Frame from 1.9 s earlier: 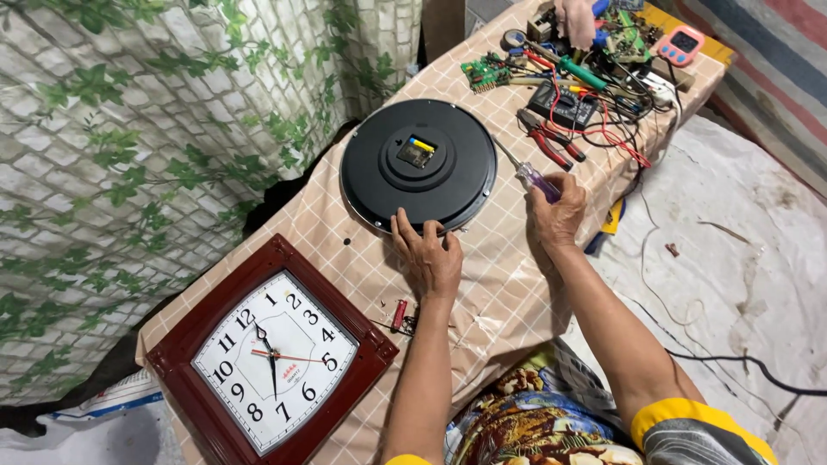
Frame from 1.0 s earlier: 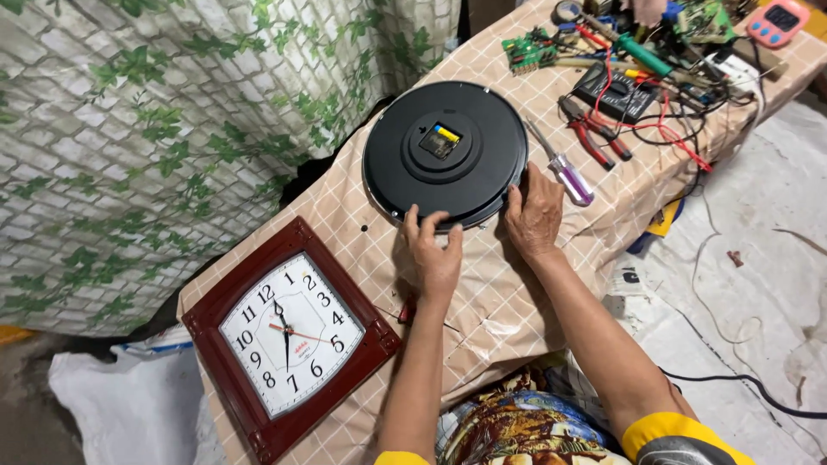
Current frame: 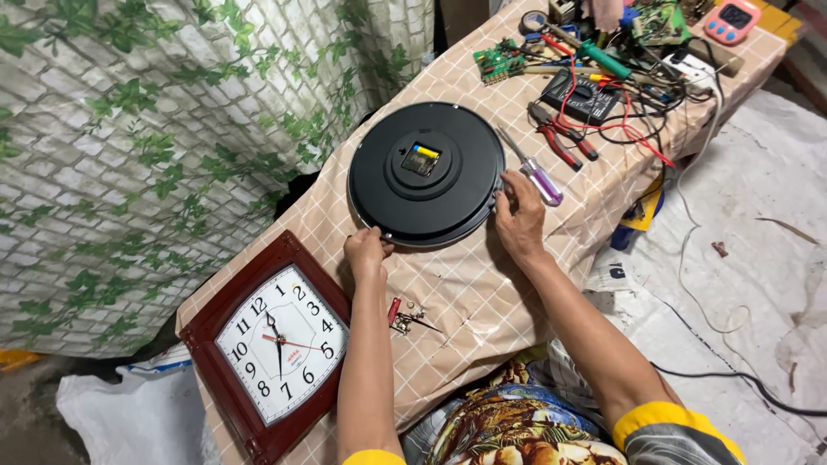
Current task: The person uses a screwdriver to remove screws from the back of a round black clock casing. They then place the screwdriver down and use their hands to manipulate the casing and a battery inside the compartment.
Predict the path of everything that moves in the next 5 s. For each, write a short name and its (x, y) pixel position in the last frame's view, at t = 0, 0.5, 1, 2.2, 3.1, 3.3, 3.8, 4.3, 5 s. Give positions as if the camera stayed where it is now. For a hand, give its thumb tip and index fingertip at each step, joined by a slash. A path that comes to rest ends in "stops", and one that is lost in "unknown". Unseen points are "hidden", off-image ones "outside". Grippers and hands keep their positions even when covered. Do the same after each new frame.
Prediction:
round black clock casing: (426, 173) (440, 179) stops
left hand: (378, 229)/(374, 229) (407, 245)/(398, 247) (416, 255)/(401, 235) stops
right hand: (500, 191)/(501, 174) (548, 198)/(559, 180) (517, 191)/(518, 183) (519, 196)/(523, 184) (521, 193)/(522, 183) (527, 199)/(522, 184) (524, 199)/(523, 182) (521, 197)/(523, 184) (522, 202)/(523, 194)

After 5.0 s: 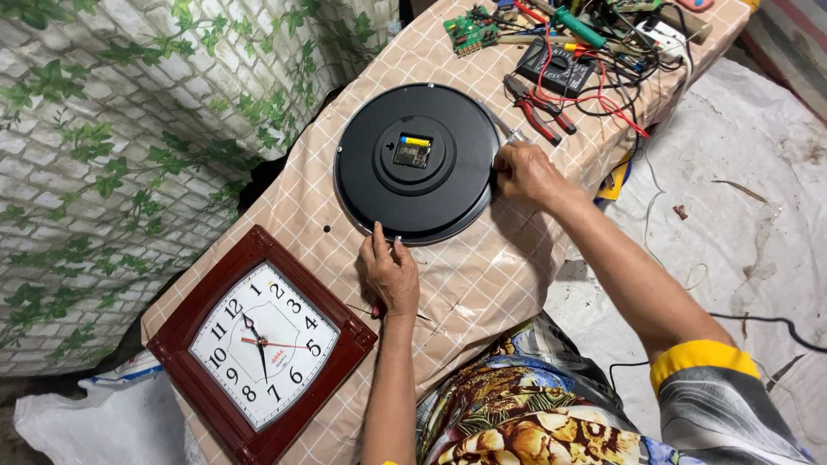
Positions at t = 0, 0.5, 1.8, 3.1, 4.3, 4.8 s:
left hand: (394, 242)/(377, 222) (484, 196)/(492, 176) (504, 172)/(498, 165) stops
right hand: (499, 179)/(499, 171) (502, 201)/(504, 199) (503, 198)/(507, 195) stops

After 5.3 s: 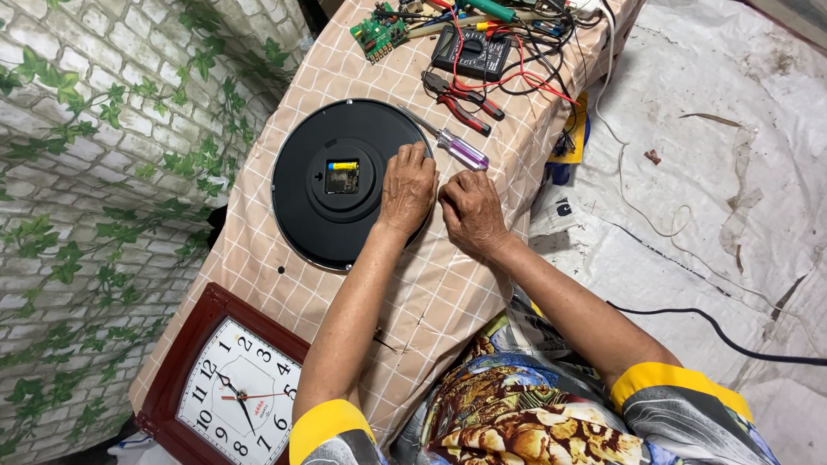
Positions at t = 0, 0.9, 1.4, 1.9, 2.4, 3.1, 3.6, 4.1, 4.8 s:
purple-handled screwdriver: (446, 138) (446, 138) (446, 138) (446, 138) (446, 138) (445, 138) (447, 125) (424, 121) (384, 116)
left hand: (435, 174)/(426, 174) (440, 176)/(426, 170) (441, 173)/(425, 170) (374, 206)/(361, 213) (306, 282)/(298, 287) (351, 278)/(337, 267) (365, 275)/(350, 281) (375, 200)/(312, 178) (387, 234)/(382, 234)
right hand: (442, 201)/(444, 198) (442, 201)/(443, 198) (442, 200)/(444, 197) (442, 201)/(442, 197) (439, 200)/(438, 198) (467, 160)/(473, 139) (469, 136)/(478, 118) (434, 112)/(442, 95) (389, 104)/(397, 87)

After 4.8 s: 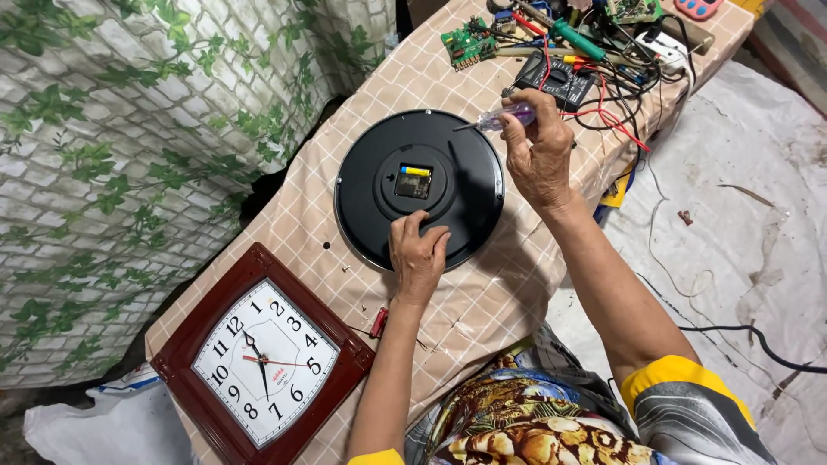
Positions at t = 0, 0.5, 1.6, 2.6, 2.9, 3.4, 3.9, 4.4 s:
purple-handled screwdriver: (491, 120) (468, 102) (438, 83) (431, 68) (425, 59) (423, 58) (422, 67) (418, 63)
left hand: (449, 233)/(444, 232) (358, 262)/(354, 259) (441, 99)/(432, 54) (435, 69)/(433, 69) (426, 71)/(418, 60) (431, 64)/(420, 63) (415, 65)/(412, 64) (408, 68)/(415, 59)
right hand: (506, 110)/(515, 96) (473, 91)/(481, 75) (436, 71)/(439, 54) (438, 46)/(409, 38) (412, 51)/(409, 11) (418, 46)/(413, 23) (405, 60)/(399, 36) (411, 61)/(403, 23)

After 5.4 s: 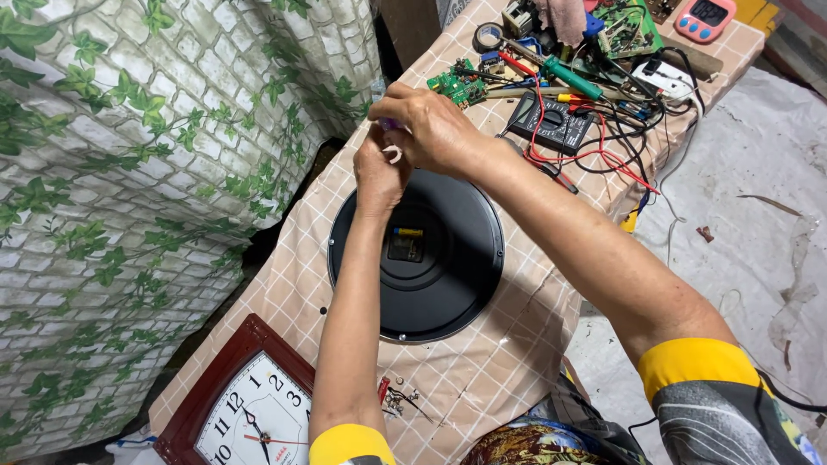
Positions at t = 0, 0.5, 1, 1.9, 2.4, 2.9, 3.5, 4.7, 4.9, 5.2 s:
purple-handled screwdriver: (395, 133) (400, 137) (392, 127) (403, 128) (401, 129) (400, 133) (419, 150) (497, 208) stops
left hand: (409, 145)/(401, 120) (413, 137)/(405, 142) (404, 138)/(387, 137) (410, 139)/(401, 131) (419, 146)/(408, 139) (413, 147)/(410, 148) (428, 155)/(420, 154) (429, 162)/(416, 162) stops
right hand: (391, 133)/(372, 119) (401, 123)/(371, 117) (381, 142)/(372, 103) (392, 129)/(385, 111) (399, 124)/(380, 86) (399, 128)/(368, 108) (418, 153)/(378, 146) (492, 234)/(499, 231) (495, 238)/(500, 237) (498, 235)/(503, 238)

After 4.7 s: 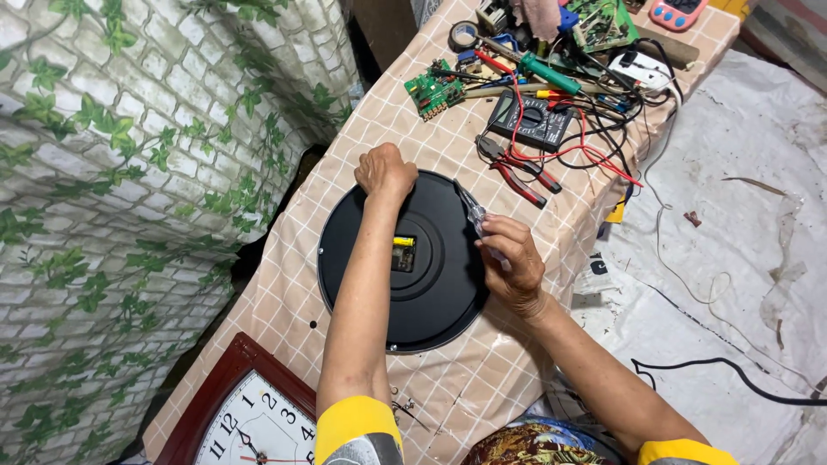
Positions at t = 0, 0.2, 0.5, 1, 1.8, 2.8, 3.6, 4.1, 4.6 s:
purple-handled screwdriver: (477, 216) (481, 216) (483, 213) (488, 214) (490, 212) stops

